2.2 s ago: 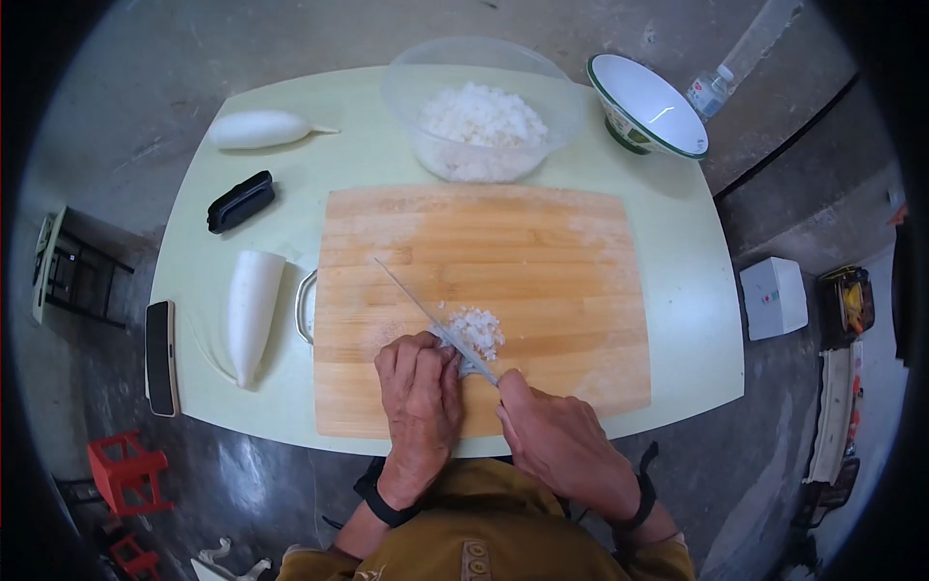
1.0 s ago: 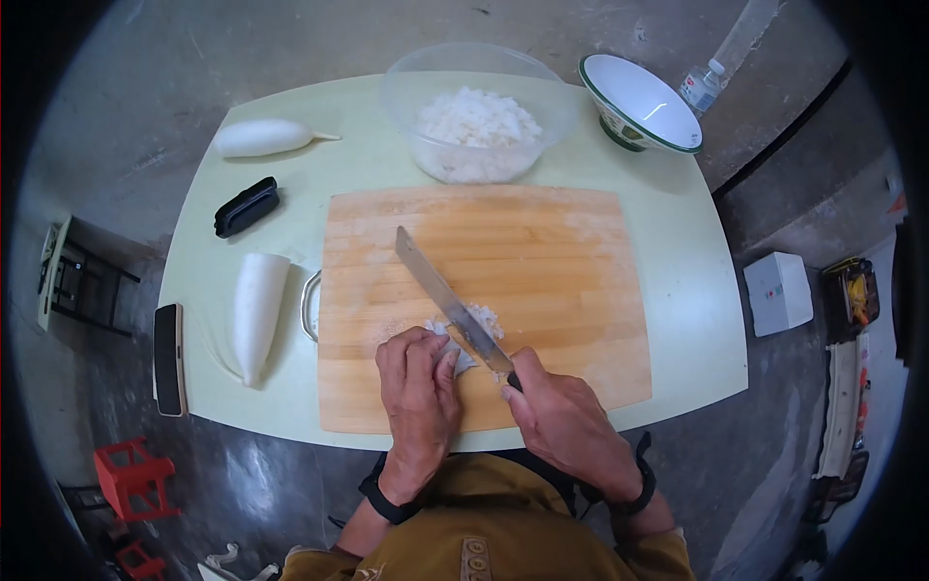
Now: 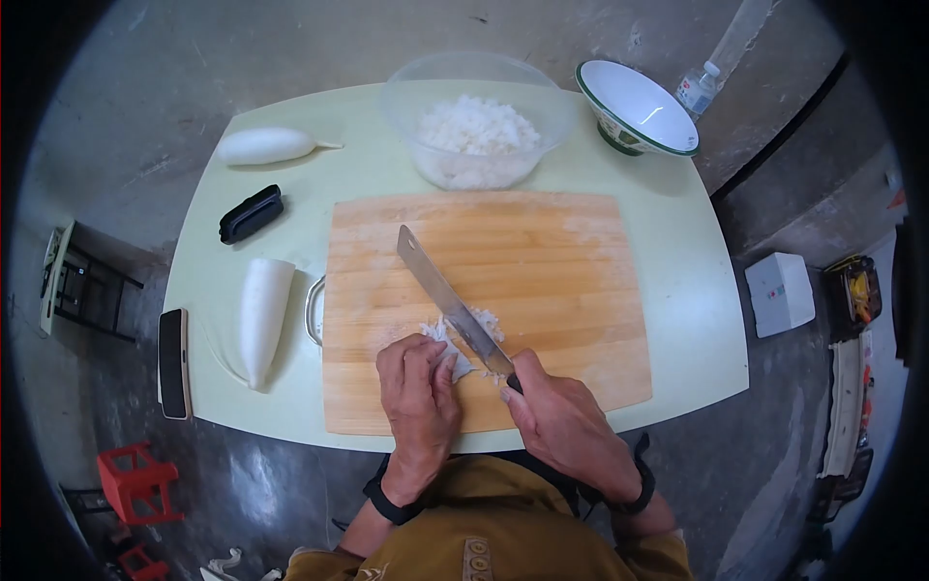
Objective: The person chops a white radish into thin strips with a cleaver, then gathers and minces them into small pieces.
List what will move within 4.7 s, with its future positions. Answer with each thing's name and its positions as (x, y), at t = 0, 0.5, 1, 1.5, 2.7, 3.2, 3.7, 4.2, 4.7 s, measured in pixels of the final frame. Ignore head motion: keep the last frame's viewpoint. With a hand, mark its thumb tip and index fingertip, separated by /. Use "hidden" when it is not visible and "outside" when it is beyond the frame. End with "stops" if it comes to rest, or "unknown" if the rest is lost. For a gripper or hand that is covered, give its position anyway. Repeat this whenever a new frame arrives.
long kitchen knife with black handle: (463, 318) (451, 330) (444, 318) (447, 315) (452, 311) (463, 346) (448, 330) (455, 343) (445, 327)
right hand: (505, 394)/(517, 379) (501, 397)/(512, 383) (499, 387)/(511, 365) (495, 379)/(506, 363) (500, 380)/(510, 363) (508, 426)/(523, 409) (490, 400)/(504, 387) (510, 409)/(519, 393) (496, 392)/(504, 374)

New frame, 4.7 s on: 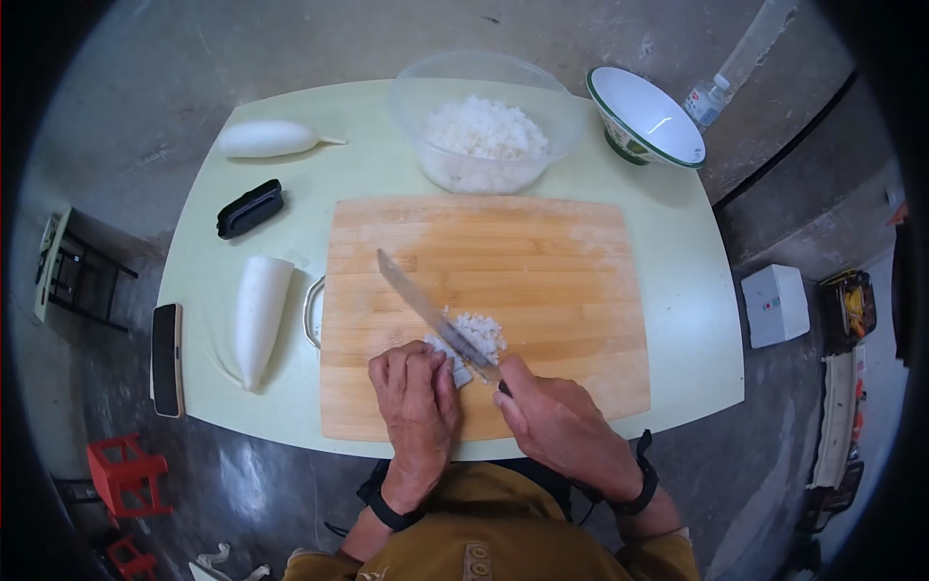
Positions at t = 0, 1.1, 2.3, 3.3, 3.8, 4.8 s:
long kitchen knife with black handle: (450, 334) (455, 331) (462, 354) (458, 357) (443, 337) (445, 330)
left hand: (440, 368)/(438, 357) (437, 362)/(432, 354) (452, 383)/(442, 365) (444, 373)/(439, 366) stops
right hand: (500, 402)/(509, 384) (507, 404)/(519, 387) (518, 428)/(529, 413) (510, 432)/(524, 418) (488, 409)/(500, 395) (496, 401)/(501, 380)

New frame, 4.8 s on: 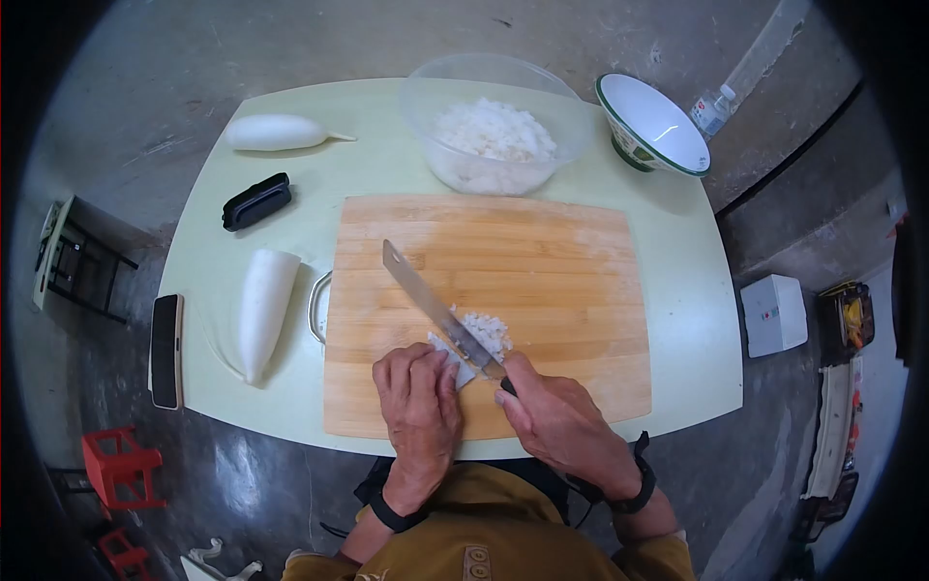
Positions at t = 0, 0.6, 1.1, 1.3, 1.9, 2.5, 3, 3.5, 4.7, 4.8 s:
long kitchen knife with black handle: (453, 328) (449, 350) (464, 340) (463, 359) (458, 335) (457, 357) (462, 338) (452, 353) (440, 336) (454, 330)
right hand: (502, 400)/(508, 379) (515, 422)/(514, 401) (517, 415)/(528, 398) (521, 431)/(530, 415) (500, 404)/(513, 390) (518, 432)/(528, 413) (513, 414)/(524, 396) (514, 427)/(525, 408) (489, 403)/(500, 387) (502, 399)/(511, 384)

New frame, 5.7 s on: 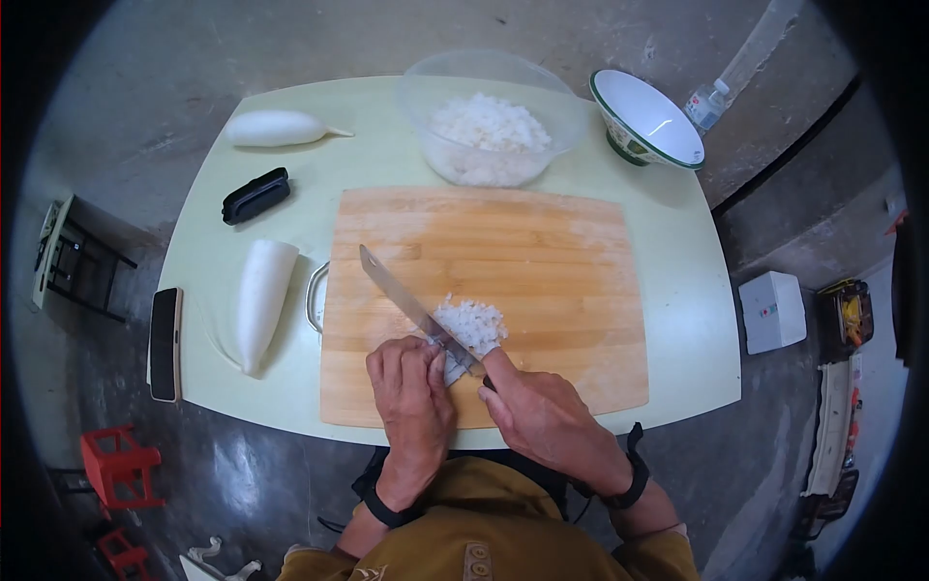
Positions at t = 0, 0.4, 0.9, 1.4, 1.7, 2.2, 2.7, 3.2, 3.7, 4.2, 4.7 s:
long kitchen knife with black handle: (434, 328) (451, 341) (446, 345) (459, 315) (456, 332) (444, 347) (440, 329) (444, 351) (439, 327) (440, 353) (439, 334)
right hand: (485, 393)/(493, 376) (504, 413)/(515, 396) (501, 419)/(512, 403) (506, 394)/(521, 381) (505, 409)/(520, 390) (501, 423)/(511, 406) (486, 397)/(497, 384) (503, 425)/(515, 408) (485, 398)/(497, 384) (499, 430)/(513, 413) (488, 403)/(498, 387)

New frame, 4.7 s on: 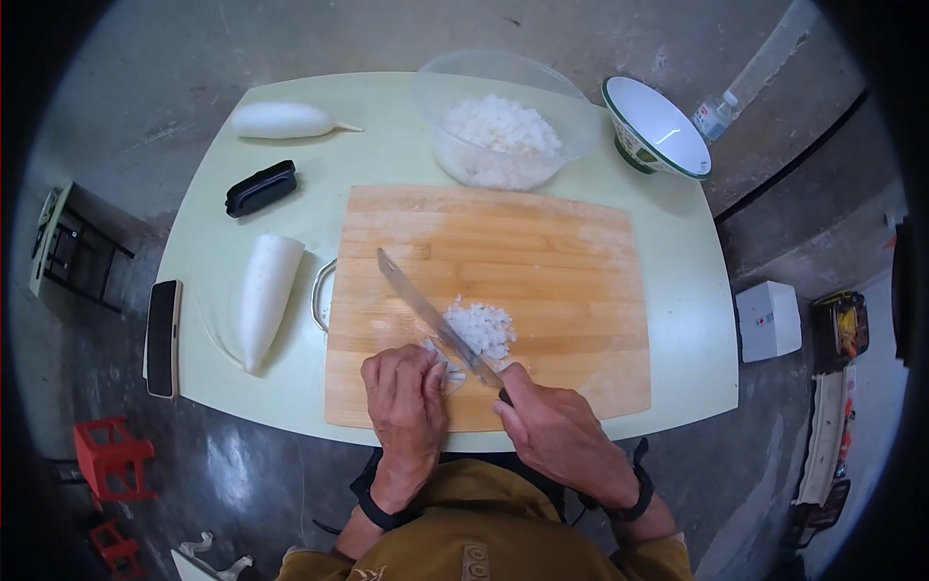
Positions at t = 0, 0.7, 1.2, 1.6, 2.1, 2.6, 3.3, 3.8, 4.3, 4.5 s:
long kitchen knife with black handle: (450, 337) (434, 345) (444, 356) (440, 357) (450, 343) (433, 350) (445, 352) (427, 337) (445, 345) (450, 340)
right hand: (498, 407)/(509, 392) (495, 418)/(500, 399) (504, 430)/(516, 415) (500, 428)/(510, 412) (503, 417)/(513, 400) (486, 418)/(498, 402) (501, 426)/(513, 414) (473, 407)/(486, 393) (499, 426)/(512, 411) (501, 423)/(515, 403)

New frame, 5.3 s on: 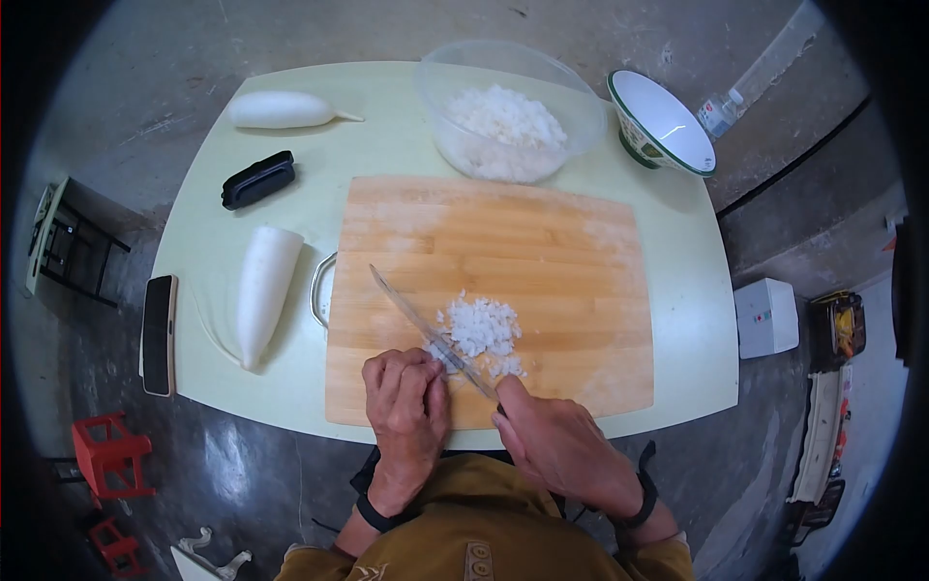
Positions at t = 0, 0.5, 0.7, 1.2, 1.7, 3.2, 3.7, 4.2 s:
right hand: (500, 422)/(510, 407) (513, 429)/(525, 414) (508, 435)/(520, 421) (486, 411)/(497, 396) (504, 436)/(517, 421) (494, 414)/(510, 400) (490, 439)/(504, 422) (486, 420)/(503, 408)

